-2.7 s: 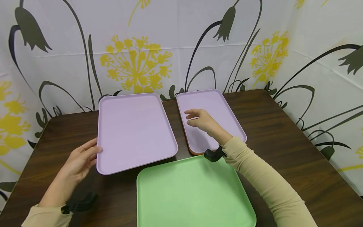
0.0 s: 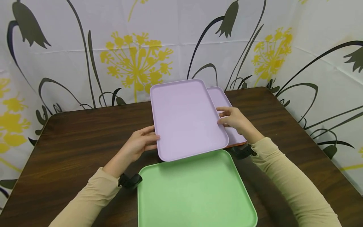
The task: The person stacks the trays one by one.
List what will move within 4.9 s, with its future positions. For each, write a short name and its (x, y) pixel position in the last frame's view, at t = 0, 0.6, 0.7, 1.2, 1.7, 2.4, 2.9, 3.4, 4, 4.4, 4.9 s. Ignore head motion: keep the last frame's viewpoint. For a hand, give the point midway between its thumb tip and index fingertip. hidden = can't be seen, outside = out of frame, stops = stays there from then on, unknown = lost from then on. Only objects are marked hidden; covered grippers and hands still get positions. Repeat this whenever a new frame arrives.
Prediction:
lavender plastic tray: (185, 117) (199, 115) (200, 115) (205, 115) (209, 116) stops
left hand: (152, 130) (165, 128) (167, 127) (174, 126) (178, 126) (180, 126) (180, 126) (180, 126) (179, 126) (176, 131) (165, 137)
right hand: (210, 115) (221, 116) (222, 116) (227, 117) (229, 118) stops

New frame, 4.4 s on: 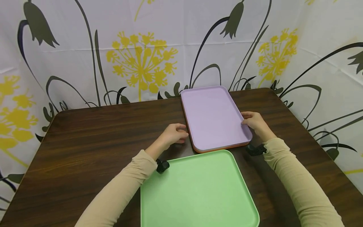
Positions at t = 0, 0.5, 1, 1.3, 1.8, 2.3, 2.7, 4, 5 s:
green plastic tray: (195, 193) (195, 193) (195, 193) (195, 193) (195, 193) (195, 193) (195, 193) (195, 184) (194, 173)
left hand: (180, 130) (169, 136) (155, 141) (149, 147) (140, 157) (140, 163) (143, 166) (143, 161) (142, 151)
right hand: (233, 118) (234, 119) (234, 118) (235, 117) (231, 127) (227, 144) (227, 151) (225, 149) (228, 135)

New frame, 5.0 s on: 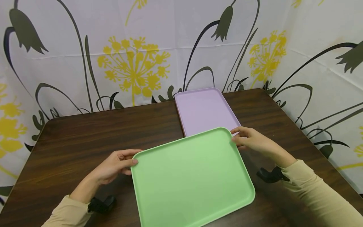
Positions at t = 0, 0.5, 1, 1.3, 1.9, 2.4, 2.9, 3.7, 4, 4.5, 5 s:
green plastic tray: (189, 176) (182, 156) (181, 137) (185, 131) (190, 121) (195, 118) (199, 117) (202, 123) (203, 121) (205, 116) (209, 115)
left hand: (136, 155) (126, 147) (126, 141) (132, 139) (142, 138) (148, 137) (150, 131) (165, 137) (167, 136) (172, 131) (177, 129)
right hand: (223, 136) (233, 127) (228, 129) (221, 130) (215, 129) (218, 126) (223, 120) (225, 119) (225, 118) (227, 119) (230, 118)

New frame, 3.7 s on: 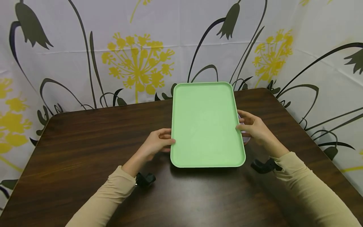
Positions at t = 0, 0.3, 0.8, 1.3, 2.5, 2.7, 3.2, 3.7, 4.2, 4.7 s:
green plastic tray: (206, 122) (207, 120) (209, 114) (212, 113) stops
left hand: (168, 134) (170, 134) (175, 129) (181, 127) stops

